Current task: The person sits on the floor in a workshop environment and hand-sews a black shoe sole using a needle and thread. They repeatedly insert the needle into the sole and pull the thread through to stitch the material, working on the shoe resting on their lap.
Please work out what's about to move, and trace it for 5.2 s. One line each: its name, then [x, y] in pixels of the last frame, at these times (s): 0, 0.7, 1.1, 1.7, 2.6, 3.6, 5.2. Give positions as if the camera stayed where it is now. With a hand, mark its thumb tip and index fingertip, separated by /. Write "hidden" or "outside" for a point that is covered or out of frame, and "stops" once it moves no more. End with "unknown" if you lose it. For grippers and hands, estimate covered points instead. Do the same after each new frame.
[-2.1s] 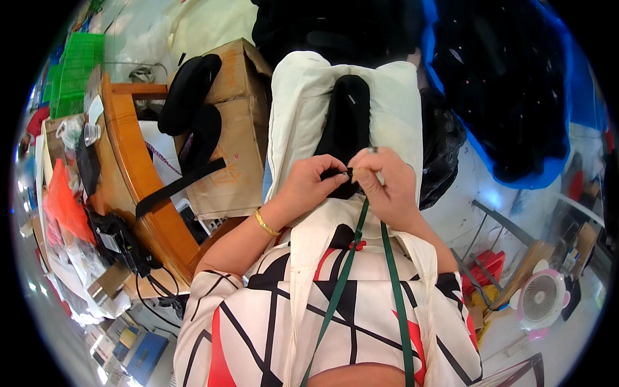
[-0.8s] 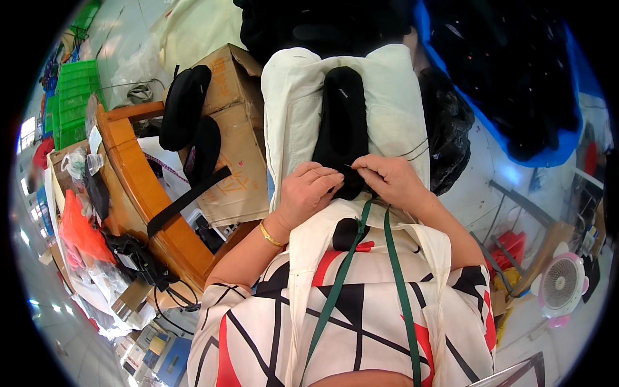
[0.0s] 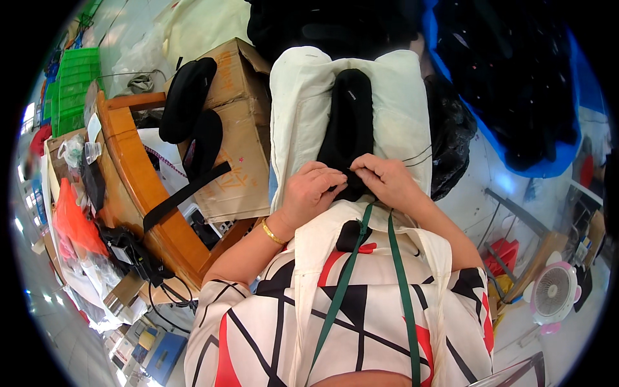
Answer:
sewing needle with black thread: [350, 171] [341, 166] [436, 116] [360, 151] [349, 175] [339, 166] [352, 132]
left hand: [342, 186]/[343, 179] [338, 186]/[341, 177] [339, 180]/[339, 172] [338, 181]/[337, 173] [337, 180]/[335, 173] [334, 188]/[343, 175] [339, 174]/[339, 175]
right hand: [360, 172]/[358, 167] [340, 164]/[344, 161] [454, 95]/[462, 105] [373, 156]/[367, 150] [357, 183]/[359, 179] [339, 158]/[345, 157] [362, 155]/[365, 153]

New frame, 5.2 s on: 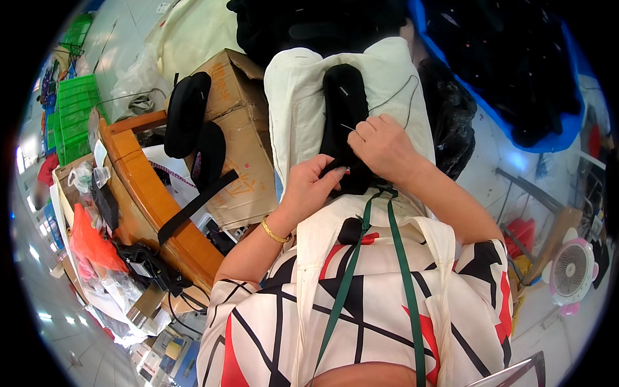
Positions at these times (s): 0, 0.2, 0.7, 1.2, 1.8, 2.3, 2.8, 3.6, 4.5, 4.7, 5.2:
black cloth shoe: [345, 126] [343, 126] [346, 128] [286, 102] [308, 136] [305, 136] [308, 136] [314, 138] [314, 142] [307, 146] [305, 149]
sewing needle with black thread: [348, 127] [354, 104] [363, 123] [447, 101] [378, 99] [301, 98] [322, 115] [325, 111] [316, 107] [294, 113] [290, 125]
left hand: [341, 170]/[341, 171] [341, 166]/[338, 172] [339, 186]/[317, 184] [231, 116]/[235, 98] [284, 117]/[270, 120] [296, 133]/[285, 129] [279, 115]/[282, 123] [282, 120]/[277, 123] [292, 107]/[273, 116] [278, 119]/[271, 118] [277, 120]/[277, 127]
right hand: [361, 149]/[363, 146] [357, 123]/[363, 125] [365, 121]/[368, 121] [452, 105]/[450, 102] [381, 108]/[380, 96] [307, 124]/[307, 114] [324, 118]/[338, 113] [352, 87]/[356, 107] [324, 115]/[321, 111] [304, 123]/[305, 123] [304, 131]/[306, 131]

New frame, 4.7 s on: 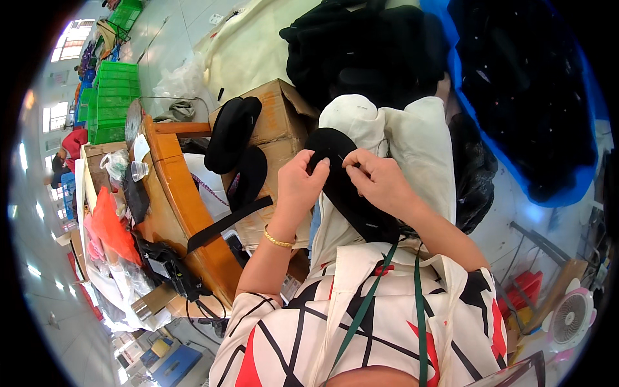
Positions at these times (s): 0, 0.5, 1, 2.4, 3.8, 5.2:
sewing needle with black thread: [343, 159] [337, 169] [340, 169] [340, 164] [548, 146] [366, 135]
left hand: [326, 161]/[319, 158] [325, 162]/[323, 167] [326, 160]/[325, 166] [328, 159]/[329, 166] [328, 158]/[333, 160] [344, 149]/[353, 128]
right hand: [351, 170]/[351, 169] [349, 176]/[350, 176] [349, 180]/[353, 177] [348, 171]/[350, 167] [550, 140]/[550, 155] [395, 128]/[377, 155]

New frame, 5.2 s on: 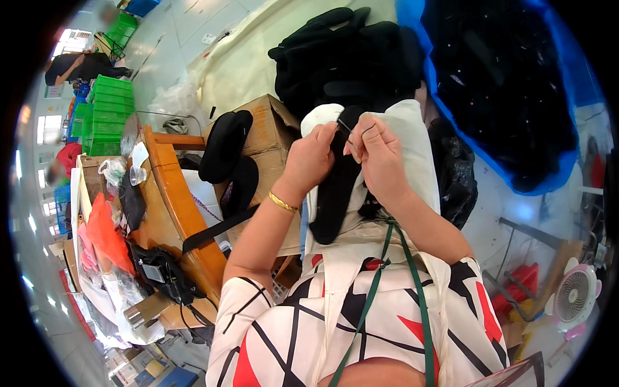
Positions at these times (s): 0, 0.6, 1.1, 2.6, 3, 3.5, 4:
black cloth shoe: [337, 179] [349, 218] [355, 221] [351, 221] [357, 218] stops
sewing needle with black thread: [345, 127] [388, 171] [378, 202] [366, 188] [431, 166] [509, 182] [526, 185]
left hand: [329, 149]/[336, 129] [357, 187]/[371, 176] [366, 189]/[377, 179] [361, 185]/[360, 189] [357, 186]/[355, 191] [366, 189]/[361, 190] [375, 191]/[369, 185]
right hand: [369, 118]/[356, 143] [411, 158]/[403, 173] [394, 194]/[388, 213] [378, 188]/[380, 187] [442, 155]/[439, 158] [524, 180]/[519, 187] [541, 185]/[538, 186]

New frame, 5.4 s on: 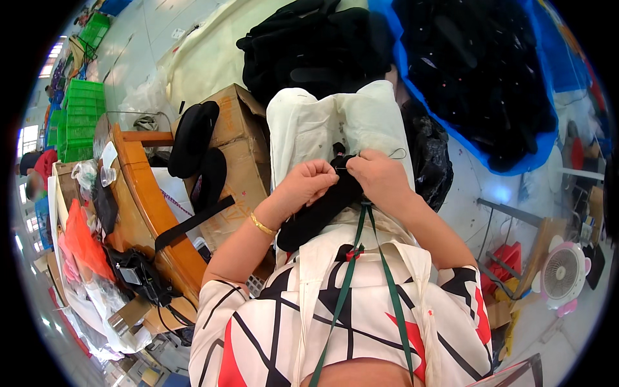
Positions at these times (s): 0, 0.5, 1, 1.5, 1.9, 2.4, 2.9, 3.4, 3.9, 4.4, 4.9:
black cloth shoe: [324, 206] [322, 206] [329, 202] [328, 202] [329, 203] [325, 203] [329, 202] [328, 206] [327, 206] [332, 205] [339, 174]
sewing needle with black thread: [341, 168] [345, 162] [504, 148] [528, 138] [554, 123] [367, 166] [370, 167] [371, 171] [372, 175] [372, 178] [396, 150]
small metal scissors on green strap: [366, 202] [366, 202] [366, 202] [366, 202] [366, 202] [366, 202] [362, 204] [355, 176] [351, 173] [353, 207] [353, 207]
left hand: [335, 174]/[333, 179] [339, 177]/[338, 180] [339, 180]/[335, 179] [344, 174]/[339, 174] [343, 173]/[341, 172] [336, 166]/[336, 168] [338, 163]/[339, 167] [340, 164]/[341, 168] [340, 164]/[340, 167] [347, 192]/[340, 190] [335, 198]/[337, 189]
right hand: [356, 171]/[355, 170] [353, 160]/[351, 159] [519, 147]/[515, 147] [545, 135]/[541, 135] [561, 114]/[558, 115] [375, 175]/[377, 170] [361, 210]/[369, 203] [359, 181]/[368, 177] [354, 178]/[364, 178] [378, 182]/[381, 178] [403, 154]/[398, 153]

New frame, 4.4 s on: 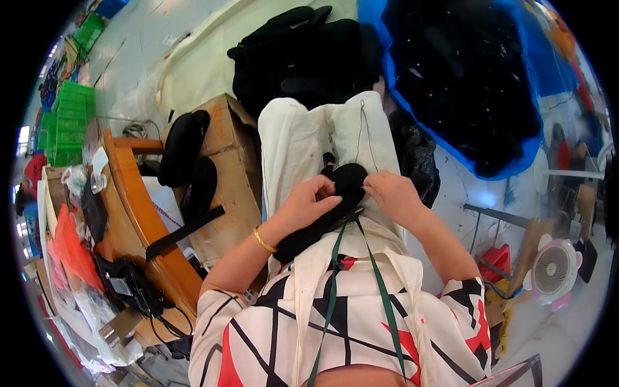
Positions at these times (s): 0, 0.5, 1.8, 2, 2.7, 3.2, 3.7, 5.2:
black cloth shoe: [324, 213] [331, 183] [402, 99] hidden hidden hidden hidden hidden
sewing needle with black thread: [363, 187] [386, 158] hidden hidden [348, 178] [352, 195] [357, 209] [336, 233]
small black bow: hidden hidden [335, 165] [328, 164] [336, 181] [326, 206] [333, 223] [334, 238]
left hand: [339, 201]/[331, 198] [327, 206]/[329, 198] [314, 164]/[315, 150] [321, 159]/[318, 155] [321, 188]/[320, 182] [328, 212]/[330, 199] [323, 228]/[327, 215] [328, 241]/[333, 231]
right hand: [368, 190]/[371, 186] [393, 163]/[388, 162] [424, 120]/[415, 121] [501, 88]/[484, 86] [343, 180]/[342, 192] [344, 212]/[341, 202] [359, 211]/[354, 207] [344, 234]/[342, 234]

